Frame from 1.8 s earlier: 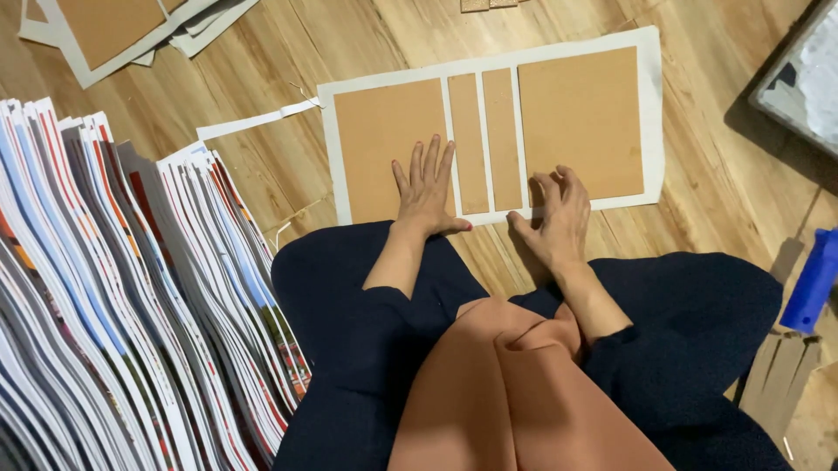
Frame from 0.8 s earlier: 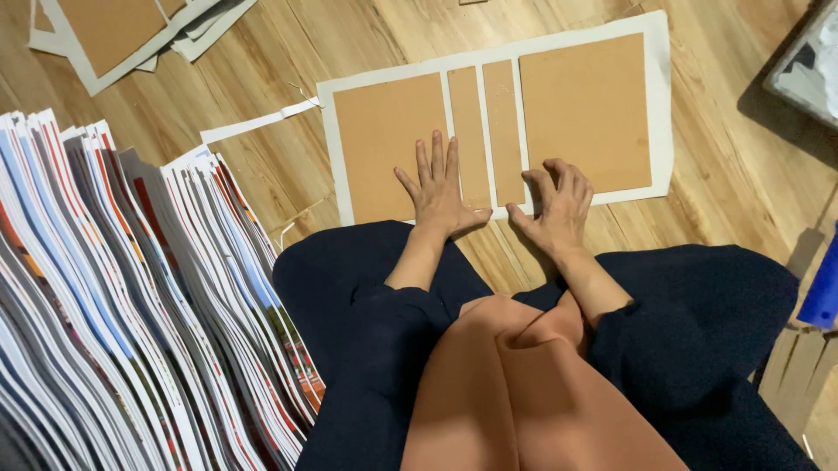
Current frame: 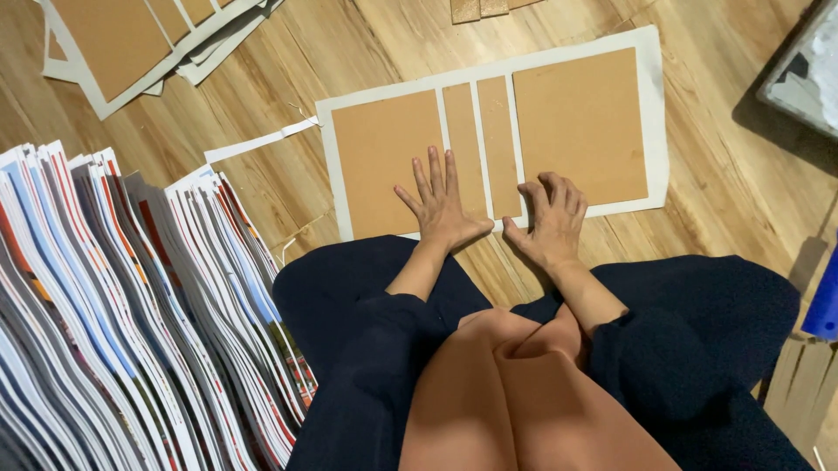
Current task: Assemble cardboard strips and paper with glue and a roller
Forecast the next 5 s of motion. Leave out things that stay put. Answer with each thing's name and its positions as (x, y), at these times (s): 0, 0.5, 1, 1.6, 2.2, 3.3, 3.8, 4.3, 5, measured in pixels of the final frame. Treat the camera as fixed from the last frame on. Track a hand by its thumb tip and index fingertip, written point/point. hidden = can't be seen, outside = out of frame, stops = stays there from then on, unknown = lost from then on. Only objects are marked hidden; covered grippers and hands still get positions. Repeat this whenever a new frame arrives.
left hand: (501, 225)/(448, 152) (499, 225)/(448, 153) (474, 228)/(450, 155) (476, 230)/(452, 158) (475, 231)/(450, 159) (463, 203)/(454, 151) (466, 196)/(454, 147) (467, 201)/(453, 151) (469, 203)/(454, 142)
right hand: (503, 221)/(523, 191) (502, 221)/(521, 190) (503, 222)/(521, 191) (503, 222)/(521, 193) (502, 223)/(520, 193) (506, 204)/(516, 174) (484, 202)/(507, 167) (482, 205)/(503, 172) (586, 169)/(618, 131)

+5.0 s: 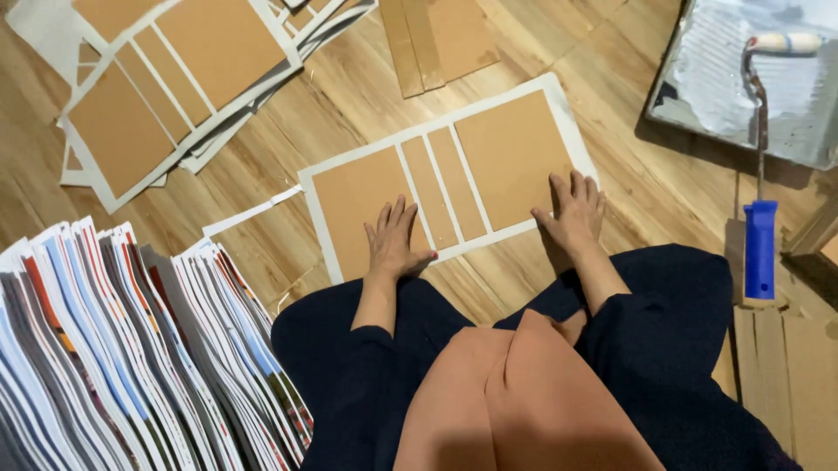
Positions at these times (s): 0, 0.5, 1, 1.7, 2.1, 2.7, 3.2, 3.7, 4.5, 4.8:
left hand: (437, 256)/(416, 207) (437, 256)/(419, 203) (435, 239)/(417, 192) (449, 238)/(406, 184) (434, 232)/(401, 189) (368, 240)/(356, 215) (364, 256)/(352, 225) (367, 261)/(352, 232) (379, 266)/(349, 222) (438, 249)/(411, 219)
right hand: (534, 213)/(552, 178) (544, 201)/(560, 174) (473, 139)/(464, 125) (454, 208)/(480, 172) (507, 219)/(518, 199) (537, 218)/(540, 191) (534, 218)/(540, 191) (531, 211)/(536, 187) (508, 213)/(527, 183) (438, 240)/(459, 210)

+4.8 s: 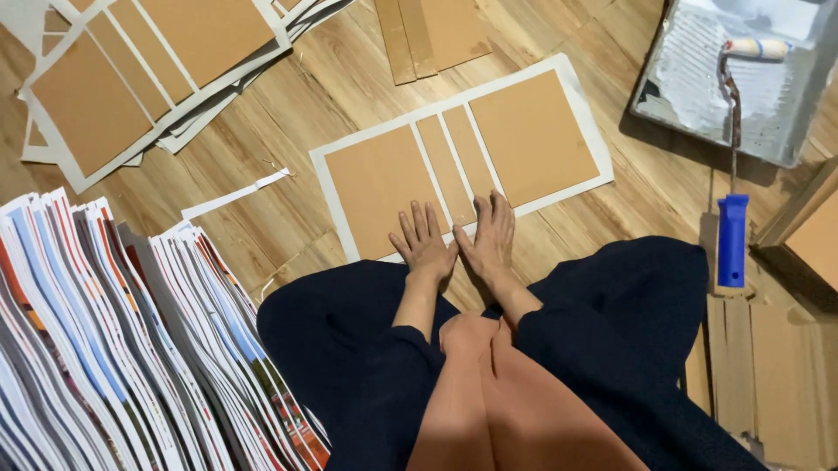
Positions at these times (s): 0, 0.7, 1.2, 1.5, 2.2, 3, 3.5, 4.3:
left hand: (455, 237)/(427, 207) (449, 230)/(426, 201) (448, 231)/(427, 202) (449, 231)/(426, 202) (451, 232)/(427, 200) (454, 233)/(430, 201) (455, 236)/(431, 203) (466, 212)/(466, 179)
right hand: (454, 228)/(476, 199) (452, 224)/(469, 197) (454, 224)/(469, 195) (453, 225)/(468, 194) (484, 214)/(503, 192) (485, 215)/(502, 192) (486, 218)/(503, 194) (546, 226)/(531, 188)

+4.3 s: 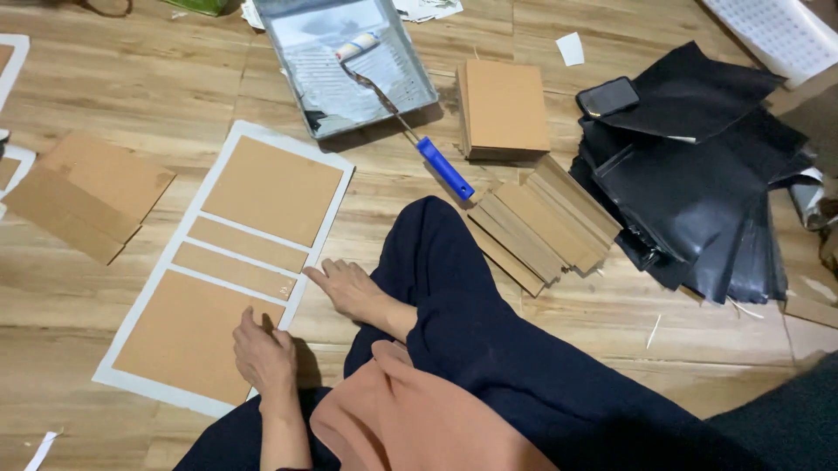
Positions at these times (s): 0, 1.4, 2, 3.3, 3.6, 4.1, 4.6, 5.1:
left hand: (274, 334)/(248, 311) (284, 354)/(266, 330) (282, 356)/(264, 331) (281, 357)/(254, 339) (266, 359)/(240, 345) (280, 345)/(254, 332) (316, 296)/(287, 280) (316, 291)/(294, 280)
right hand: (344, 285)/(306, 270) (325, 297)/(301, 278) (326, 298)/(300, 278) (324, 297)/(294, 280) (301, 297)/(286, 287) (300, 243)/(290, 211) (274, 270)/(293, 206) (275, 267)/(278, 213)

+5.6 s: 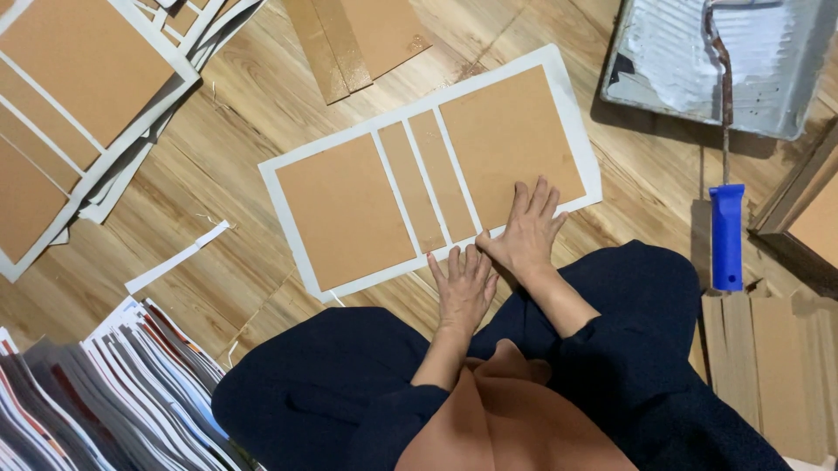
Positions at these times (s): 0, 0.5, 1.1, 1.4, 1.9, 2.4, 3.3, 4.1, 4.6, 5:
white paper sheet with glued cardboard panels: (427, 181) (427, 181) (423, 179) (425, 174) (428, 173) (414, 176) (416, 179) (413, 229) (382, 213) (423, 210)
left hand: (495, 275)/(484, 254) (497, 277)/(487, 254) (301, 268)/(273, 273) (313, 266)/(302, 259) (307, 265)/(308, 267) (311, 266)/(291, 256) (290, 270)/(292, 273) (228, 339)/(232, 318) (222, 327)/(212, 319) (300, 319)/(300, 306)
right hand: (484, 236)/(521, 185) (486, 238)/(522, 186) (615, 182)/(615, 175) (606, 191)/(605, 181) (592, 186)/(601, 173) (576, 196)/(594, 175) (596, 199)/(589, 182) (621, 239)/(614, 221) (587, 209)/(584, 189) (583, 250)/(593, 236)

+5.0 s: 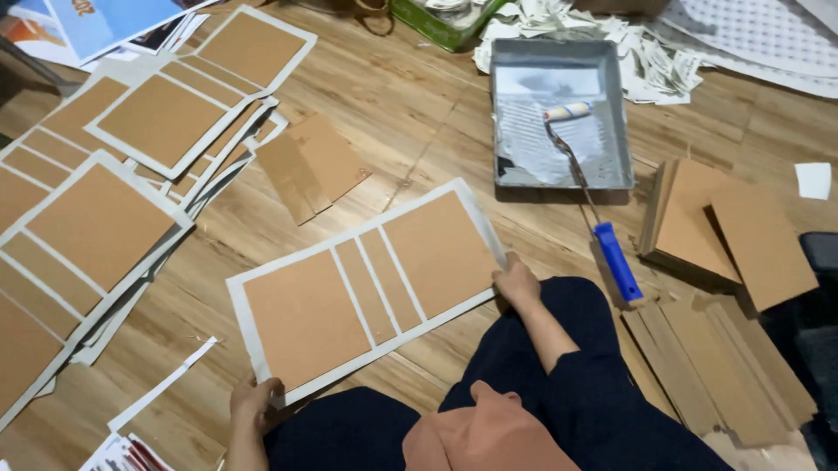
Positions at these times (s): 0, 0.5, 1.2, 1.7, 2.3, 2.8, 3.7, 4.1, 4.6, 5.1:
white paper sheet with glued cardboard panels: (377, 284) (371, 285) (368, 287) (372, 286) (372, 285) (379, 284) (388, 290) (379, 300) (364, 303) (258, 124)
left hand: (278, 390)/(277, 381) (273, 395)/(270, 388) (273, 395)/(263, 388) (279, 393)/(266, 381) (278, 394)/(262, 380) (285, 383)/(267, 375) (277, 373)/(274, 372) (256, 382)/(261, 382) (219, 382)/(221, 383) (73, 209)/(85, 193)
right hand: (497, 274)/(504, 265) (498, 269)/(495, 261) (503, 260)/(491, 254) (502, 265)/(501, 255) (509, 265)/(503, 254) (517, 261)/(513, 250) (527, 267)/(526, 259) (527, 268)/(522, 258) (516, 224)/(513, 217) (432, 35)/(411, 14)

